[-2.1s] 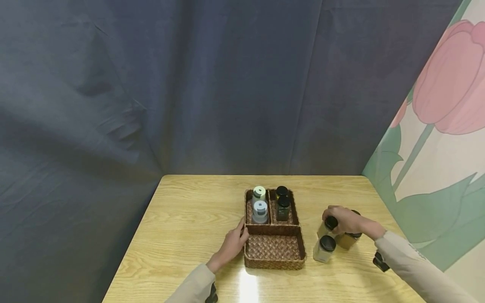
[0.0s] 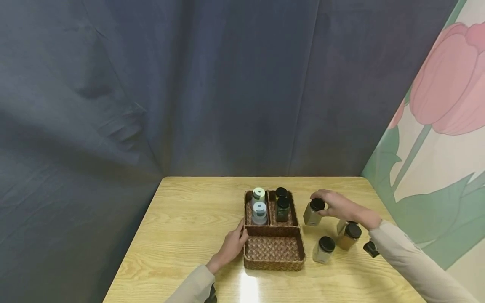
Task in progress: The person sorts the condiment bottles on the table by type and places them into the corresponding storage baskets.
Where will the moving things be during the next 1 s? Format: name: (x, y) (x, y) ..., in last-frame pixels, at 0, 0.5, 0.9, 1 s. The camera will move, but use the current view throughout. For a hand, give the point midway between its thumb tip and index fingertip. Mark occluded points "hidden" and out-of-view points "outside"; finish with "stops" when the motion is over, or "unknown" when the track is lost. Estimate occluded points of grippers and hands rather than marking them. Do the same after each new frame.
black-lidded jar of tan spice: (314, 211) (308, 207) (302, 206) (301, 206)
right hand: (318, 206) (313, 201) (306, 199) (305, 200)

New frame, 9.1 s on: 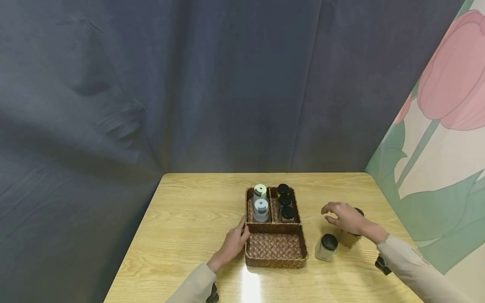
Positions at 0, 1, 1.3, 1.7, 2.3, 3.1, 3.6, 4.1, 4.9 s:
black-lidded jar of gray-brown spice: (358, 212) (358, 212) (358, 212) (346, 217) (345, 217) (343, 217) (339, 217) (335, 216) (330, 209)
right hand: (328, 216) (342, 217) (349, 212) (357, 211) (355, 212) (354, 212) (351, 211) (346, 207) (339, 201)

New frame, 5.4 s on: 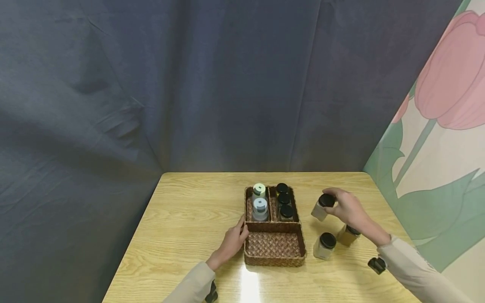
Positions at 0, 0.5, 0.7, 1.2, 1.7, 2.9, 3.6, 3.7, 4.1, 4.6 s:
black-lidded jar of gray-brown spice: (322, 207) (317, 209) (315, 210) (306, 214) (292, 220) (263, 236) (257, 239) stops
right hand: (330, 201) (324, 203) (321, 204) (312, 208) (298, 214) (267, 230) (260, 234) stops

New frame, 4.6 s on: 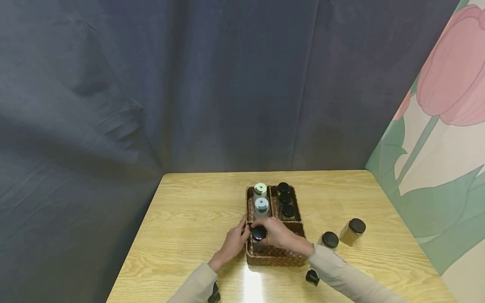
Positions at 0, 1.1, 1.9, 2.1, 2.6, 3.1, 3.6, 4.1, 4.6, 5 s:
right hand: (262, 234) (265, 233) (279, 232) (288, 230) (302, 230) (316, 231) (323, 238) (331, 244) (328, 242) (328, 241)

